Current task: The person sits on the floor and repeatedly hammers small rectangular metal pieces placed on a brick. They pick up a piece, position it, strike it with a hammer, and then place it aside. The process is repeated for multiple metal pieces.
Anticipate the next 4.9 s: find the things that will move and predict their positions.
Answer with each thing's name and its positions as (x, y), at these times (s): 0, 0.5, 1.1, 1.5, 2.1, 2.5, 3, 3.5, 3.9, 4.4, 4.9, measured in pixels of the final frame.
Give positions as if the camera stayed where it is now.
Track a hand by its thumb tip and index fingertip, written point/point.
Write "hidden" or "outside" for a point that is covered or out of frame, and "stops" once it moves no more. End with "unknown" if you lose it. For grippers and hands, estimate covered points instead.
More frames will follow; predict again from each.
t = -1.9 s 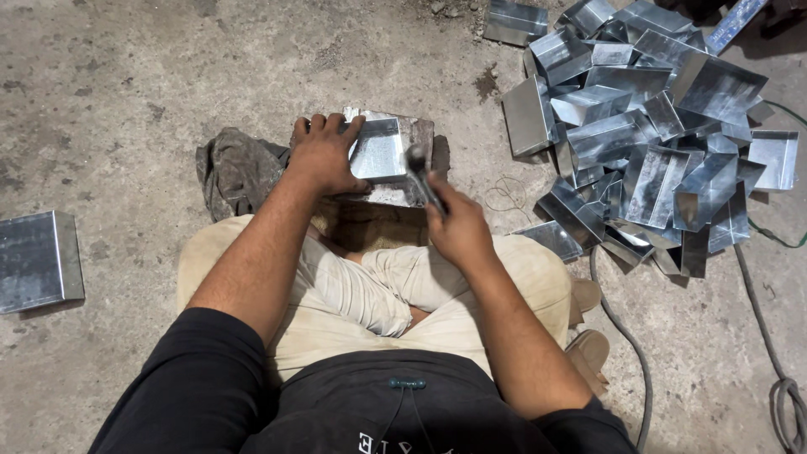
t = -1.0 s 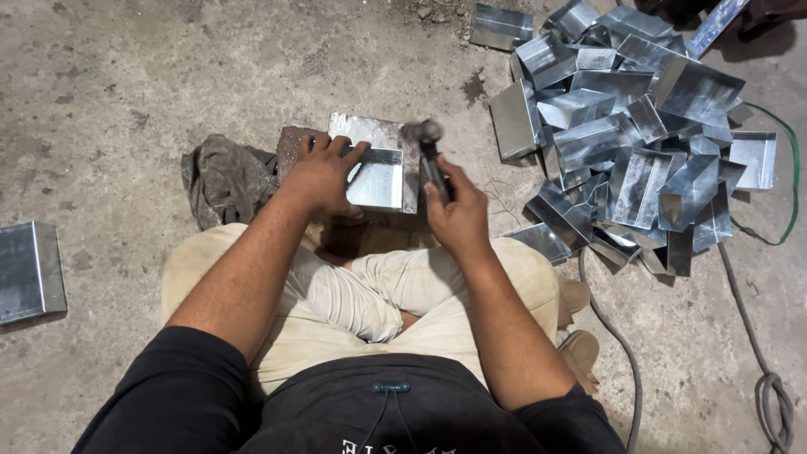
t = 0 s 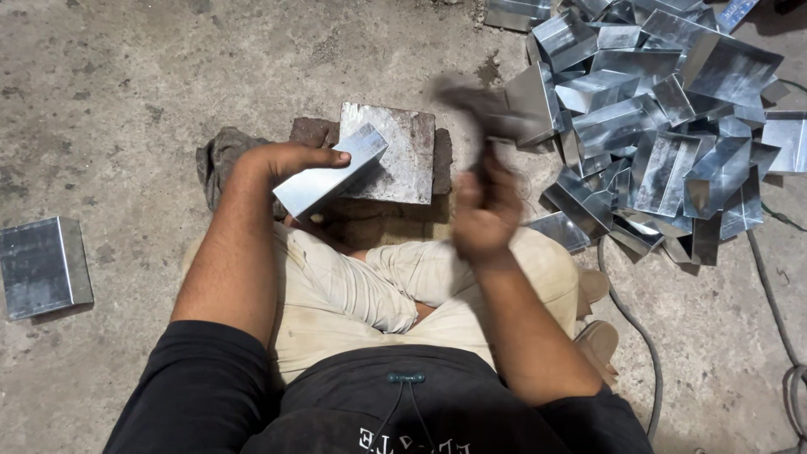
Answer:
ball-peen hammer: (484, 141) (495, 149) (465, 136) (456, 135) (470, 158) (439, 177) (463, 194) (606, 58) (420, 84) (438, 122) (444, 155)
rectangular sheet-metal tray: (330, 173) (364, 116) (375, 112) (378, 112) (359, 140) (358, 148) (373, 159) (400, 142) (402, 142) (395, 139) (355, 140)
left hand: (345, 161)/(332, 163) (387, 168)/(339, 81) (387, 161)/(342, 80) (385, 164)/(344, 83) (358, 185)/(354, 107) (362, 194)/(355, 114) (345, 142)/(345, 128) (373, 157)/(364, 120) (374, 153)/(365, 118) (361, 148)/(370, 114) (361, 138)/(378, 126)
right hand: (463, 169)/(478, 152) (488, 183)/(506, 144) (465, 173)/(474, 138) (457, 166)/(466, 129) (466, 185)/(481, 152) (437, 198)/(446, 168) (458, 215)/(469, 176) (541, 91)/(574, 60) (417, 124)/(424, 80) (436, 155)/(448, 112) (446, 170)/(454, 142)

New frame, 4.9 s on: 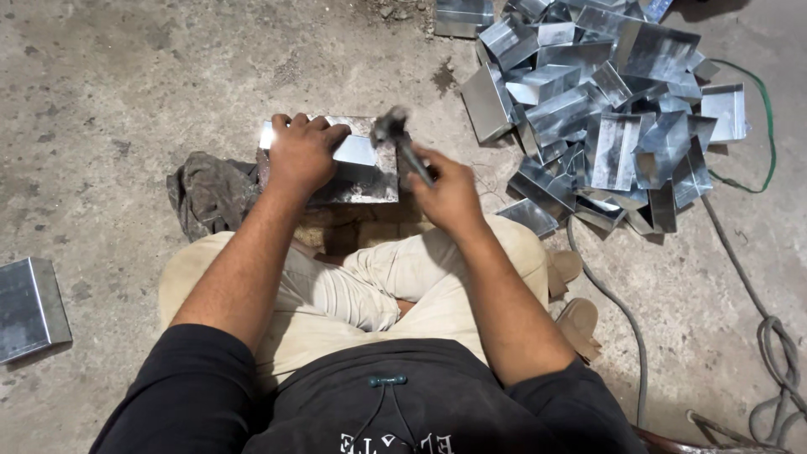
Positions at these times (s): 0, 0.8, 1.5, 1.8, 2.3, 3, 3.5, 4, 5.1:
ball-peen hammer: (410, 156) (402, 187) (403, 191) (412, 174) (399, 194) (417, 196) (421, 197) (471, 113) (399, 165)
rectangular sheet-metal tray: (323, 151) (303, 157) (304, 155) (312, 156) (317, 157) (313, 172) (336, 146) (356, 160) (312, 154)
left hand: (329, 148)/(344, 135) (325, 148)/(293, 119) (323, 162)/(307, 119) (327, 164)/(313, 124) (336, 165)/(320, 125) (298, 188)/(289, 120) (306, 146)/(299, 116) (329, 165)/(321, 135) (329, 147)/(337, 142)
right hand: (414, 171)/(418, 143) (398, 205)/(407, 183) (400, 212)/(407, 186) (408, 189)/(416, 162) (401, 210)/(403, 182) (413, 211)/(418, 189) (417, 214)/(423, 191) (458, 142)/(474, 107) (410, 175)/(411, 144)

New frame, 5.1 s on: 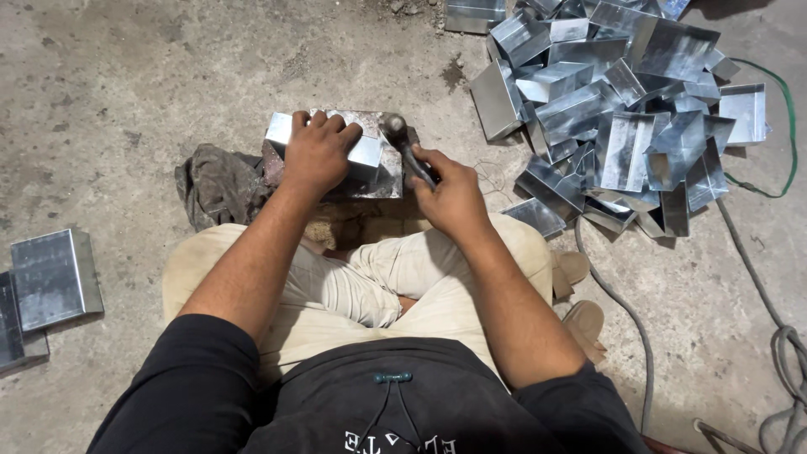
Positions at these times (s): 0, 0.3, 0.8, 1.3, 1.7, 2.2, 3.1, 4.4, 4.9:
ball-peen hammer: (412, 160) (427, 138) (438, 156) (396, 138) (443, 150) (442, 165) (410, 147) (406, 181) (410, 180)
rectangular sheet-metal tray: (325, 148) (328, 147) (336, 159) (334, 160) (335, 158) (336, 162) (307, 177) (333, 156) (332, 154)
left hand: (342, 141)/(350, 136) (342, 141)/(350, 137) (344, 151)/(339, 120) (352, 158)/(332, 123) (351, 155)/(335, 121) (355, 190)/(329, 122) (314, 169)/(290, 152) (338, 195)/(328, 122) (337, 196)/(328, 123)
right hand: (422, 171)/(424, 140) (420, 162)/(429, 133) (434, 176)/(446, 145) (395, 153)/(398, 127) (433, 177)/(442, 162) (439, 189)/(448, 158) (408, 176)/(417, 150) (410, 194)/(411, 165) (413, 196)/(413, 168)

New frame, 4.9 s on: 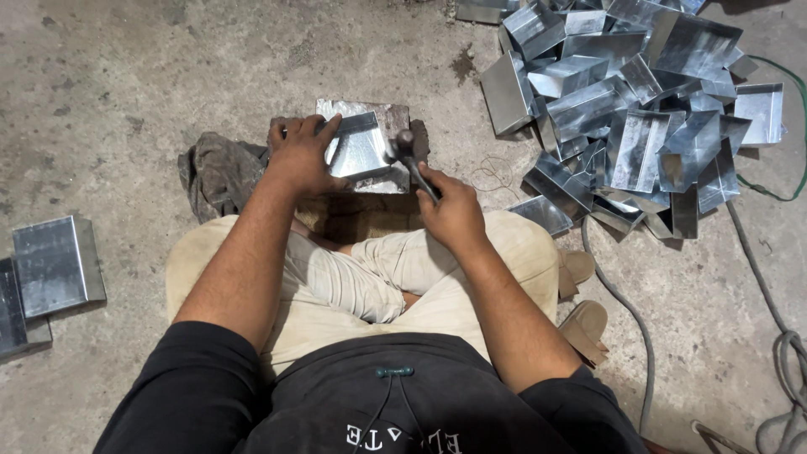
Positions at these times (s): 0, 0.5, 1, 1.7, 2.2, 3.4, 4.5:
ball-peen hammer: (419, 177) (431, 186) (410, 155) (455, 196) (450, 200) (412, 177) (418, 185)
rectangular sheet-metal tray: (340, 149) (334, 152) (333, 156) (332, 153) (334, 163) (329, 124) (654, 170)
left hand: (344, 191)/(337, 117) (355, 158)/(328, 114) (347, 178)/(340, 125) (355, 176)/(349, 122) (365, 203)/(348, 123) (328, 160)/(284, 92) (297, 140)/(292, 116)
right hand: (421, 193)/(422, 165) (431, 201)/(436, 174) (404, 179)/(410, 161) (453, 179)/(463, 173) (445, 183)/(457, 174) (404, 192)/(410, 164) (389, 223)/(400, 179)

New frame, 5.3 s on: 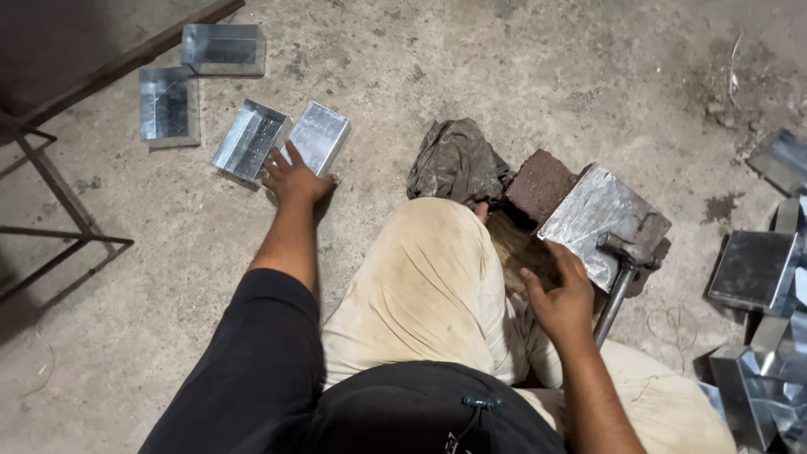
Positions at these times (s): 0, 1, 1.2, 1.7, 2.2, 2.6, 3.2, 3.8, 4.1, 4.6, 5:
ball-peen hammer: (619, 288) (600, 290) (594, 280) (789, 319) (670, 269) (649, 255) (626, 274) (675, 281) (628, 272) (616, 286) outside
rectangular sheet-metal tray: (315, 139) (446, 141) (588, 180) (592, 207) (585, 208) (590, 207) (598, 206) (582, 200) (581, 201) (571, 205) (547, 216)
left hand: (335, 178)/(284, 140) (416, 96)/(431, 90) (524, 143)/(547, 121) (539, 204)/(559, 188) (544, 195)/(555, 188) (548, 194)/(557, 188) (557, 176)/(570, 155) (560, 199)/(562, 157) (562, 204)/(563, 156) (525, 234)/(559, 164) (534, 202)/(502, 204)
right hand: (524, 272)/(548, 241) (592, 278)/(623, 270) (580, 282)/(606, 269) (721, 316)/(783, 308) (636, 283)/(667, 263) (623, 266)/(647, 245) (606, 285)/(628, 263) (636, 287)/(657, 275) (608, 278)/(627, 259) (595, 292)/(618, 271) outside

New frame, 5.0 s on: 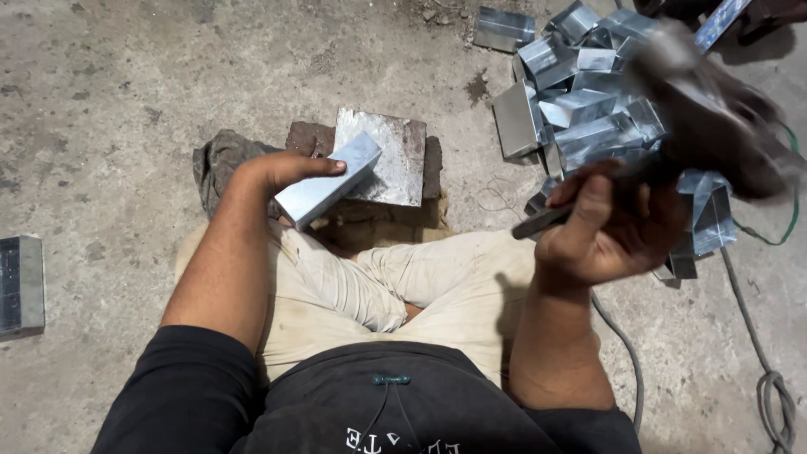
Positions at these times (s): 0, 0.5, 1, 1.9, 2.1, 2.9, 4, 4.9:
ball-peen hammer: (649, 170) (458, 177) (447, 197) (516, 151) (587, 148) (675, 95) (455, 161) (432, 195)
rectangular sheet-metal tray: (329, 180) (347, 171) (344, 154) (367, 158) (366, 157) (401, 156) (357, 149) (344, 158)
left hand: (344, 169)/(329, 184) (356, 189)/(329, 115) (372, 162)/(343, 119) (367, 152)/(376, 144) (366, 153)/(376, 144) (373, 165)/(371, 132) (358, 144)/(374, 135) (369, 161)/(350, 118)
right hand: (588, 184)/(617, 177) (449, 193)/(460, 168) (442, 204)/(447, 188) (502, 176)/(519, 154) (551, 174)/(576, 163) (601, 135)/(641, 117) (452, 176)/(458, 149) (430, 200)/(431, 176)

